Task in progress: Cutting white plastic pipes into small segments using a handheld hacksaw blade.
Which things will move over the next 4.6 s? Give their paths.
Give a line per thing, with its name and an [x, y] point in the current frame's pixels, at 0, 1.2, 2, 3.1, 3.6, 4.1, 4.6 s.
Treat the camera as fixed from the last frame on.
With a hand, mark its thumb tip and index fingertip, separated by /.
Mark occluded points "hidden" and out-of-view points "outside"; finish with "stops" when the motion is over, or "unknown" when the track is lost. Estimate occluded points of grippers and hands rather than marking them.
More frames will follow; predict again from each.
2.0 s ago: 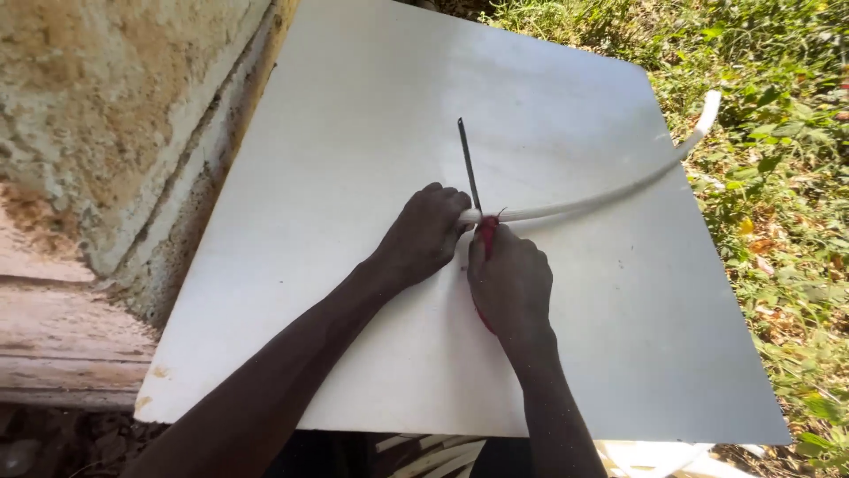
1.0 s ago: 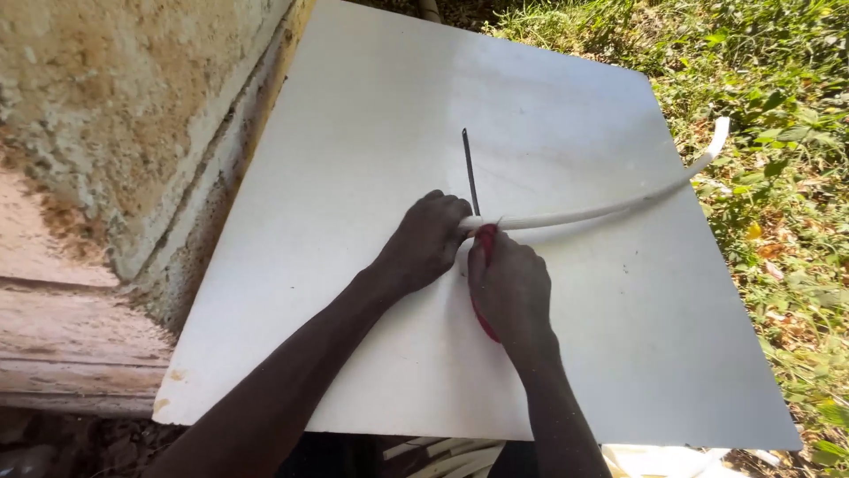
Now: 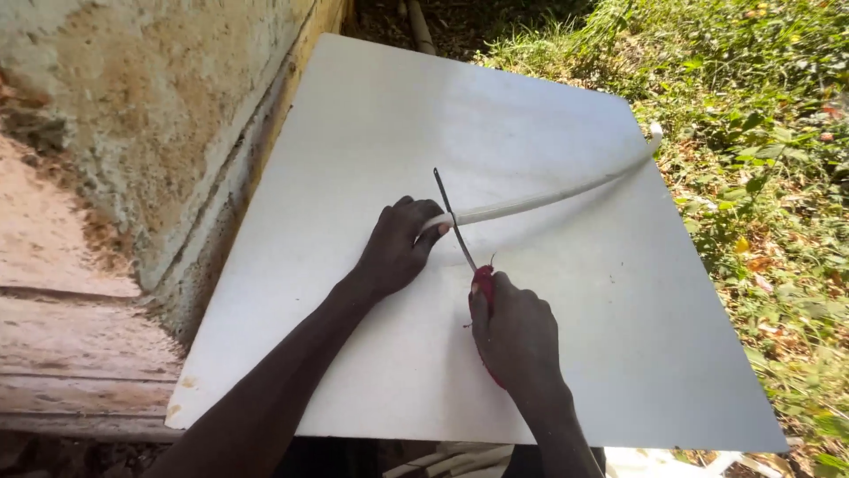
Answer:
long curved white plastic pipe: [550, 198] [551, 209] [540, 202] [532, 187] [530, 188] [575, 217] [550, 227]
hacksaw blade with red cloth handle: [475, 268] [451, 248] [439, 235] [423, 240] [430, 259] [432, 242] [370, 265]
left hand: [448, 221]/[433, 238] [442, 246]/[441, 241] [430, 230]/[429, 229] [409, 219]/[403, 226] [409, 215]/[399, 231] [421, 232]/[416, 240] [332, 226]/[333, 240]
right hand: [481, 289]/[490, 309] [450, 269]/[464, 275] [438, 256]/[450, 267] [426, 264]/[437, 272] [433, 279]/[446, 297] [430, 268]/[444, 273] [377, 285]/[388, 302]

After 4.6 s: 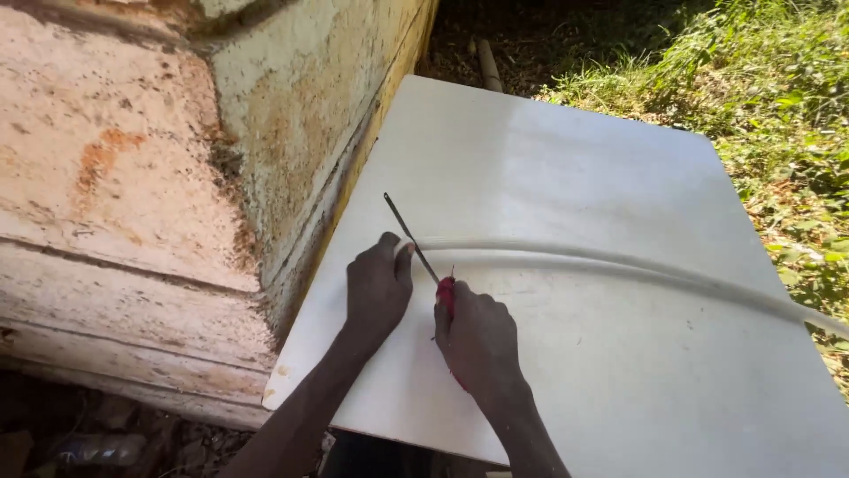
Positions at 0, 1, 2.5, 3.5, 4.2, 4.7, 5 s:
long curved white plastic pipe: [617, 259] [628, 319] [694, 316] [620, 293] [640, 294] [620, 292] [625, 292]
hacksaw blade with red cloth handle: [438, 281] [438, 285] [587, 275] [553, 293] [491, 305] [490, 298] [492, 307]
left hand: [408, 243]/[405, 256] [419, 257]/[411, 265] [466, 279]/[472, 261] [461, 281]/[463, 259] stops
right hand: [443, 300]/[451, 317] [442, 296]/[449, 322] [592, 298]/[602, 305] [556, 317]/[557, 317] [497, 333]/[507, 331] [490, 317]/[503, 328] [494, 333]/[502, 343]

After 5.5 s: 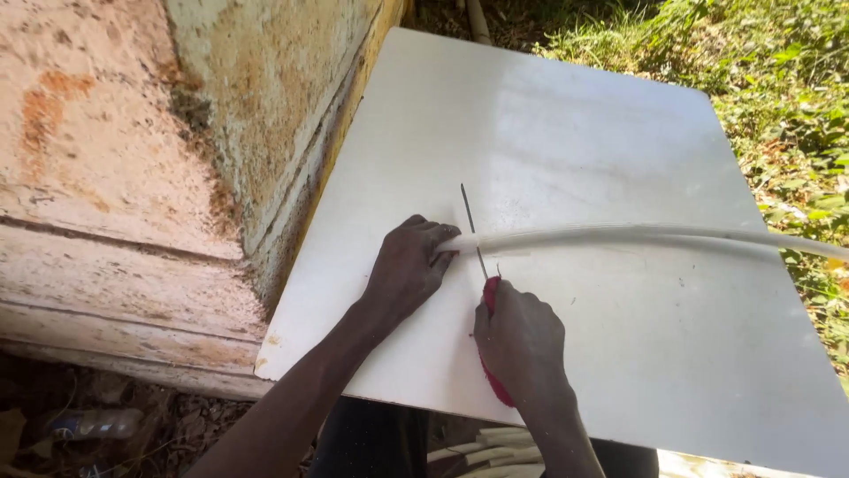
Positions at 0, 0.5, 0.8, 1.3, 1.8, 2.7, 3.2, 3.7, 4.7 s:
long curved white plastic pipe: [637, 231] [630, 240] [634, 236] [628, 234] [635, 238] [631, 244] [631, 251] [629, 253] [647, 250]
hacksaw blade with red cloth handle: [487, 279] [498, 281] [506, 276] [506, 268] [511, 266] [509, 267] [504, 267] [497, 271] [488, 247]
left hand: [455, 251]/[462, 232] [448, 254]/[437, 238] [460, 251]/[452, 240] [463, 252]/[443, 245] [483, 233]/[468, 251] [480, 254]/[473, 252] [482, 255]/[484, 249] [480, 254]/[472, 261] [470, 260]/[472, 243]
right hand: [494, 308]/[504, 300] [509, 305]/[517, 293] [514, 299]/[519, 322] [513, 291]/[513, 306] [517, 286]/[510, 303] [512, 284]/[512, 303] [508, 287]/[513, 309] [501, 291]/[508, 311] [487, 266]/[494, 276]

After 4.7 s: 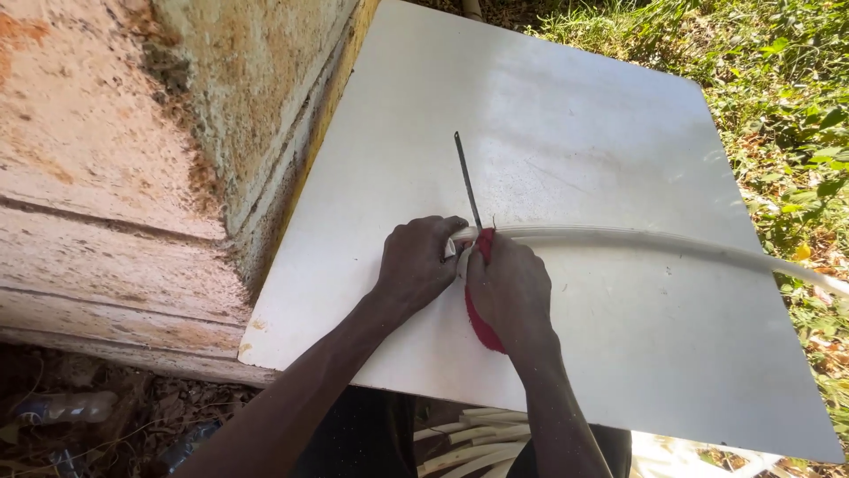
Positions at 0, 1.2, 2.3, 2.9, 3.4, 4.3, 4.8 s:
long curved white plastic pipe: [643, 239] [625, 228] [629, 224] [630, 219] [643, 223] [637, 220] [645, 229]
hacksaw blade with red cloth handle: [482, 232] [482, 240] [483, 242] [495, 275] [475, 236] [500, 299] [479, 251]
left hand: [463, 246]/[465, 228] [453, 244]/[463, 222] [453, 247]/[461, 229] [458, 237]/[460, 234] [456, 233]/[456, 235] [457, 228]/[452, 238] [464, 235]/[458, 242]
right hand: [480, 252]/[487, 262] [480, 263]/[487, 271] [474, 264]/[485, 272] [493, 294]/[504, 310] [471, 256]/[475, 270] [508, 319]/[510, 345] [472, 267]/[482, 286]

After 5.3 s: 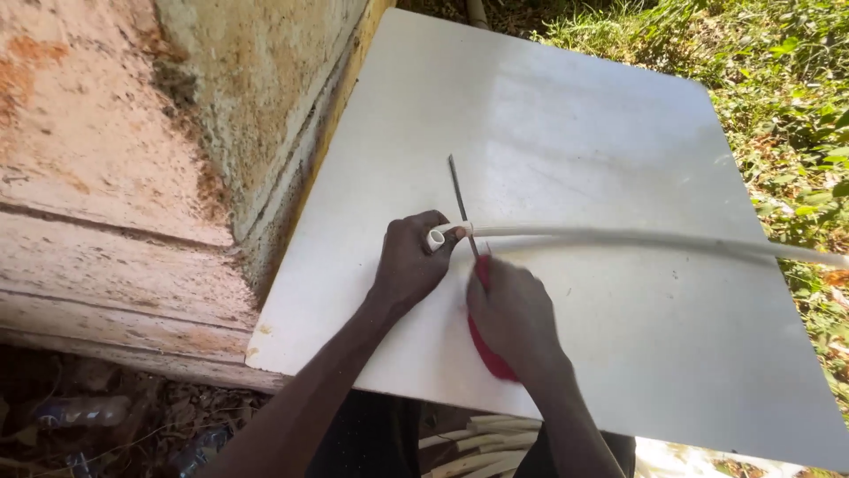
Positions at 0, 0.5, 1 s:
long curved white plastic pipe: [637, 235] [624, 227] [625, 208]
hacksaw blade with red cloth handle: [478, 258] [484, 285] [468, 238]
right hand: [476, 276]/[487, 297] [489, 306]/[499, 336] [467, 261]/[476, 275]

